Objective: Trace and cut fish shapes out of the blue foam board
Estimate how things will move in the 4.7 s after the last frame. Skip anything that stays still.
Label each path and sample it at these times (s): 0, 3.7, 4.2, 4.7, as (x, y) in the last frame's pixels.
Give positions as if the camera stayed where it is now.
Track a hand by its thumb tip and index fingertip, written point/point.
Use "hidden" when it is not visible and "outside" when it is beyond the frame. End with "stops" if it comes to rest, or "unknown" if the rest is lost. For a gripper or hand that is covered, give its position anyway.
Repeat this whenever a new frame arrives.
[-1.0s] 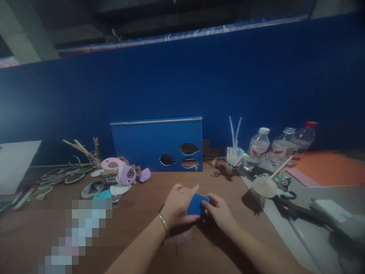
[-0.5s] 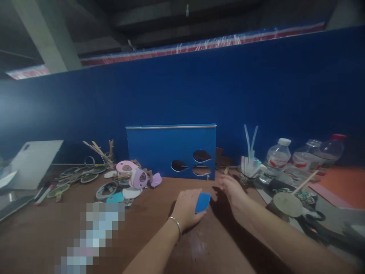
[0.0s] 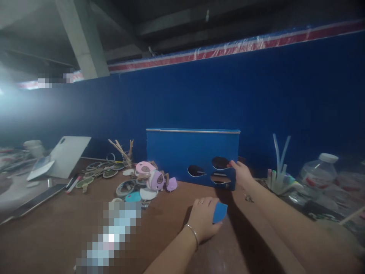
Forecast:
large blue foam board with cutouts: (193, 158) hidden hidden outside
blue and white fish-shaped template: (220, 212) (221, 265) (210, 257) (262, 267)
left hand: (223, 225)/(220, 200) outside/(227, 244) outside/(214, 238) outside/(264, 247)

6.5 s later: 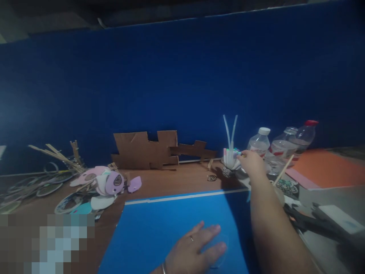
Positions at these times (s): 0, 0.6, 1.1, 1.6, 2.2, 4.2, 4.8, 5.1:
blue and white fish-shaped template: (214, 250) (216, 251) (214, 251) (215, 251) (215, 247) (217, 258) (219, 254) (219, 253)
white marker with green end: hidden hidden hidden hidden (238, 144) (290, 214) (257, 205) (259, 205)
green marker cap: hidden hidden hidden hidden (216, 151) (182, 213) (206, 241) (206, 242)
left hand: (215, 273)/(226, 242) outside/(225, 247) (217, 262)/(221, 253) (213, 256)/(221, 254) (214, 269)/(215, 235) (186, 215)/(184, 220) outside/(216, 231) outside/(216, 232)
right hand: (239, 155)/(240, 154) (239, 157)/(242, 149) (228, 158)/(227, 146) (224, 157)/(222, 155) (233, 144)/(229, 136) (257, 203)/(253, 218) (240, 195)/(236, 200) (242, 193)/(238, 199)

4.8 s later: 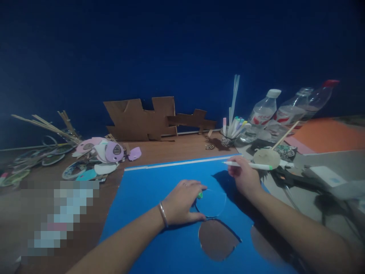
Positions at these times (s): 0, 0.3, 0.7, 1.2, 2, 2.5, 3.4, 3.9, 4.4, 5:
blue and white fish-shaped template: (210, 203) (210, 203) (210, 202) (210, 203) (210, 203) (211, 203) (206, 191) (200, 184) (203, 199) (208, 202)
white marker with green end: (249, 165) (252, 165) (252, 165) (252, 164) (250, 165) (251, 165) (246, 167) (228, 188) (221, 199) (246, 179)
green marker cap: (200, 195) (200, 196) (200, 195) (200, 196) (200, 199) (199, 195) (193, 184) (188, 177) (180, 174) (197, 192)
left hand: (207, 222)/(209, 188) (206, 220)/(209, 188) (205, 220)/(210, 189) (206, 220)/(210, 189) (206, 219)/(206, 200) (208, 223)/(209, 190) (206, 208)/(203, 180) (205, 198)/(198, 176) (191, 183)/(190, 175) (203, 213)/(201, 197)
right hand: (234, 158)/(230, 162) (237, 156)/(232, 161) (238, 157)/(233, 162) (238, 157)/(233, 161) (237, 158)/(232, 162) (236, 157)/(232, 162) (234, 156)/(225, 157) (211, 203)/(208, 177) (219, 212)/(206, 195) (234, 177)/(229, 171)

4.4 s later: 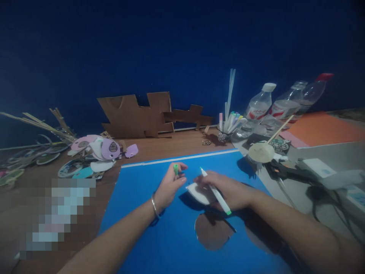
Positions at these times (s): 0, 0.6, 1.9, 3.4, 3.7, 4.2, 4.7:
blue and white fish-shaped template: (199, 193) (204, 196) (204, 197) (206, 198) (207, 194) (211, 195) (211, 194)
white marker with green end: (216, 193) (239, 172) (239, 169) (245, 158) stops
green marker cap: (176, 169) (193, 187) (184, 176) (202, 183) (202, 183) (206, 187) (202, 184)
left hand: (187, 177)/(186, 170) (199, 206)/(197, 192) (194, 189)/(192, 180) (204, 205)/(206, 186) (206, 201)/(208, 185) (210, 202)/(211, 185) (204, 192)/(205, 186)
right hand: (215, 205)/(201, 189) (228, 170)/(224, 165) (228, 162)/(223, 164) (243, 147)/(227, 156) (240, 148)/(227, 156) stops

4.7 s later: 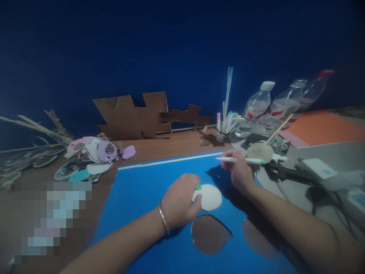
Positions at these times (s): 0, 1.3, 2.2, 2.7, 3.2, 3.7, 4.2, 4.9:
blue and white fish-shaped template: (207, 197) (199, 197) (197, 200) stops
white marker with green end: (241, 160) (196, 174) (197, 180) (196, 180) (198, 180) stops
left hand: (200, 196)/(202, 189) (222, 240)/(215, 218) (222, 244)/(212, 223) (221, 245)/(213, 223) (222, 243)/(212, 223) (222, 243)/(212, 223) (221, 243)/(213, 222) (224, 241)/(213, 222)
right hand: (236, 149)/(224, 158) (188, 181)/(191, 184) (188, 188)/(191, 192) (188, 188)/(190, 191) (190, 187)/(192, 191) (190, 187)/(192, 190) stops

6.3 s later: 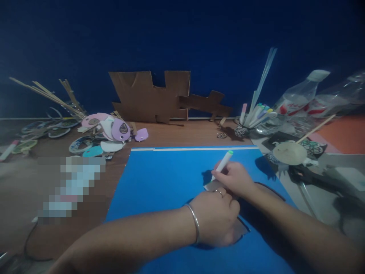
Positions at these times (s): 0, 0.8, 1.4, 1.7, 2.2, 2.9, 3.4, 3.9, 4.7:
blue and white fish-shaped template: (216, 188) (224, 187) stops
white marker with green end: (222, 165) (222, 164) (222, 163) (222, 161) (223, 159) (234, 160) (240, 162) (238, 163) (263, 183)
green marker cap: hidden (230, 202) (229, 205) (229, 207) stops
left hand: (241, 233)/(232, 209) (227, 213)/(223, 205) (224, 213)/(225, 205) (221, 213)/(225, 208) (220, 214)/(226, 209) (220, 213)/(234, 203) (219, 213)/(232, 202) (220, 213)/(230, 205) (218, 209)/(235, 195)
right hand: (213, 170)/(214, 174) (215, 169)/(215, 172) (216, 167)/(216, 171) (216, 167)/(217, 171) (217, 165)/(219, 170) (226, 164)/(227, 168) (232, 165)/(231, 169) (229, 167)/(228, 171) (246, 181)/(247, 186)

